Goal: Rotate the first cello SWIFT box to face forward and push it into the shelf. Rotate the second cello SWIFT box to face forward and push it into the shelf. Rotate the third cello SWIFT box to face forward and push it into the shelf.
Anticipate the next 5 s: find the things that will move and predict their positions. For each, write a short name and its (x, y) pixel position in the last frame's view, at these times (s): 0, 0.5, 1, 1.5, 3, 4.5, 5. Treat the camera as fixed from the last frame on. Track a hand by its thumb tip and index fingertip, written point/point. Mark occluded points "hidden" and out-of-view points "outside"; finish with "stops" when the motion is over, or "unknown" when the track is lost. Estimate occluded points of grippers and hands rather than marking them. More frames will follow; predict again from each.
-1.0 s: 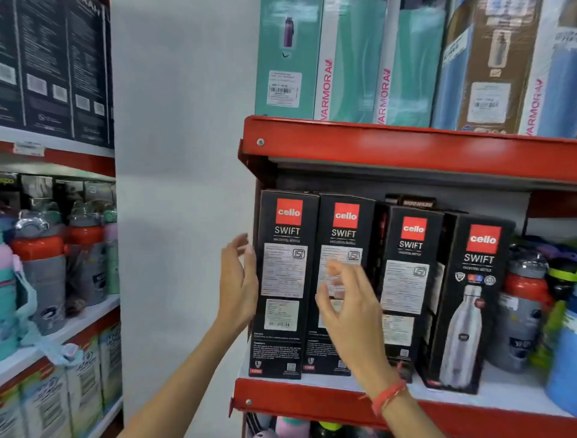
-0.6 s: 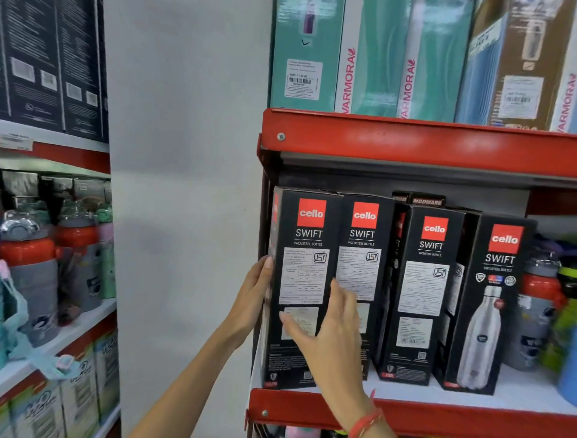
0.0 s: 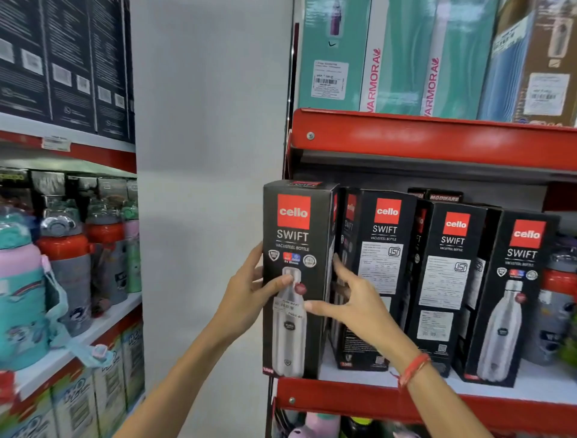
black cello SWIFT bottle box: (296, 282) (314, 276) stops
black cello SWIFT bottle box: (377, 280) (377, 280) (378, 278) (417, 277) (383, 281) stops
left hand: (290, 278)/(279, 240) (305, 277)/(290, 232) (314, 280)/(295, 239) (390, 288)/(355, 243) (372, 281)/(355, 240) (453, 283)/(435, 250) (428, 279)/(409, 238)
right hand: (302, 305)/(324, 248) (324, 278)/(343, 247) (346, 275)/(411, 248) (398, 298)/(468, 241) (430, 261)/(475, 236) (473, 281)/(492, 220) (469, 273)/(497, 222)

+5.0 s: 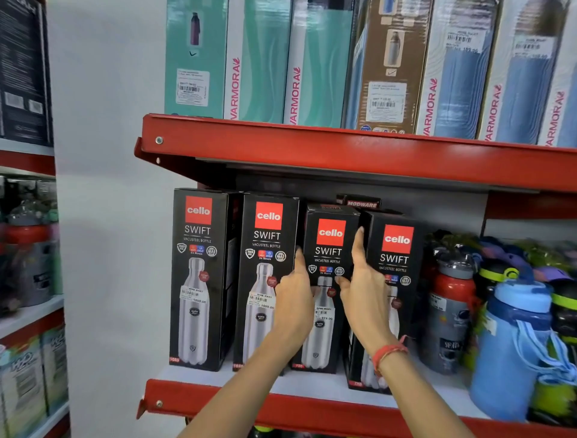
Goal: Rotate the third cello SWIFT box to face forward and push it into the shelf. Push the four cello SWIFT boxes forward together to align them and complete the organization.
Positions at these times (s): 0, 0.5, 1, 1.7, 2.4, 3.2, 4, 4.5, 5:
black cello SWIFT bottle box: (325, 289) (326, 290) (326, 290) (326, 290) (326, 290) (326, 290) (325, 290) (329, 300) (329, 300)
left hand: (309, 283)/(294, 242) (304, 279)/(298, 243) (175, 294)/(162, 270) (116, 324)/(148, 289) (244, 330)/(228, 312) (279, 367)/(279, 337) (318, 334)/(300, 323) (319, 370)/(299, 347) (308, 372)/(296, 353)
right hand: (345, 277)/(366, 226) (347, 268)/(356, 230) (206, 320)/(224, 292) (190, 336)/(212, 302) (277, 320)/(287, 302) (323, 342)/(322, 321) (338, 330)/(342, 326) (356, 356)/(350, 346) (363, 364)/(343, 367)

